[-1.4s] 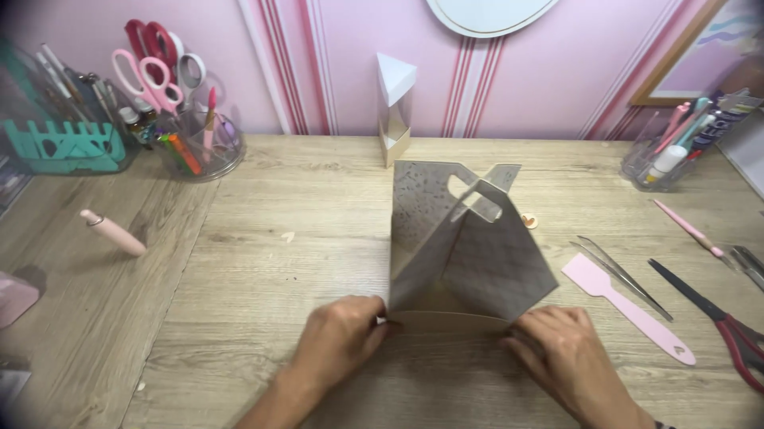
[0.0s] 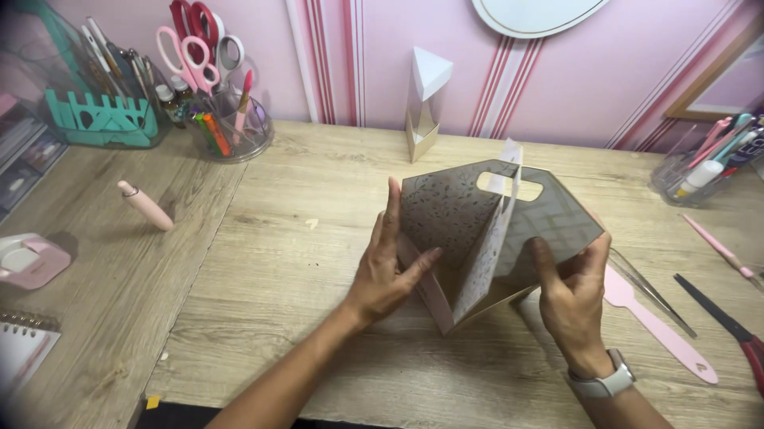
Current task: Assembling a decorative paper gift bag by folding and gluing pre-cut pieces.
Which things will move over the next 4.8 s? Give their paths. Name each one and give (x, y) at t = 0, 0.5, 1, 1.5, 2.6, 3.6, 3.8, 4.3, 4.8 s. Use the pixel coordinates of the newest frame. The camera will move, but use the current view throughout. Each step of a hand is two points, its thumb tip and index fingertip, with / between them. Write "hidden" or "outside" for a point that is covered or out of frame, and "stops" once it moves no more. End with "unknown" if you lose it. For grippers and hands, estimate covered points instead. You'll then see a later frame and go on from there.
patterned paper gift bag with crossed handle dividers: (487, 244) (487, 246) (484, 240) (488, 245) (483, 245) (473, 235) (466, 236) (456, 240) (468, 246)
left hand: (442, 253)/(391, 181) (416, 242)/(412, 216) (469, 269)/(459, 274) (468, 276)/(458, 281) (468, 293)/(453, 296) (478, 300)/(496, 292) (450, 303)/(484, 296) (417, 302)/(424, 300) (477, 343)/(455, 335)
right hand: (542, 244)/(575, 222) (589, 274)/(649, 241) (476, 298)/(493, 302) (484, 305)/(479, 303) (484, 301)/(482, 299) (545, 278)/(538, 267) (544, 282)/(538, 270) (542, 290)/(538, 277) (536, 317)/(538, 293)

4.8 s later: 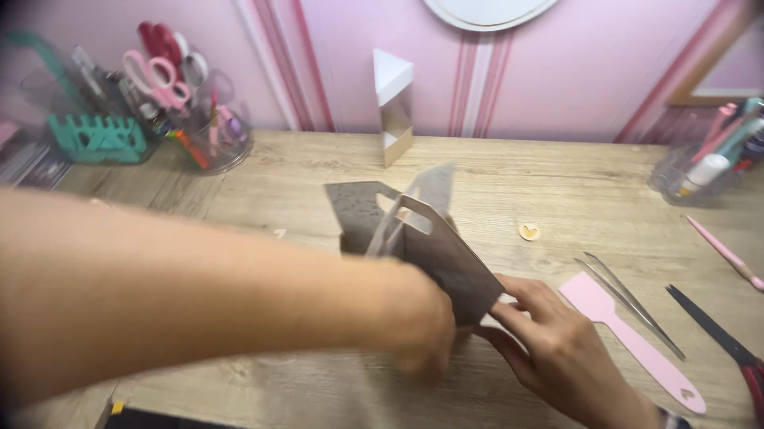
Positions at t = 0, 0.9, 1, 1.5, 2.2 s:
patterned paper gift bag with crossed handle dividers: (418, 256) (403, 258) (403, 261) (406, 273) (400, 257)
left hand: (423, 358)/(412, 347) (395, 349)/(380, 333) (393, 340)/(379, 333) (399, 348)/(388, 335) (395, 327)/(384, 323)
right hand: (484, 333)/(486, 308) (420, 388)/(416, 358) (420, 386)/(412, 359) (446, 382)/(425, 362) (424, 366)/(422, 338)

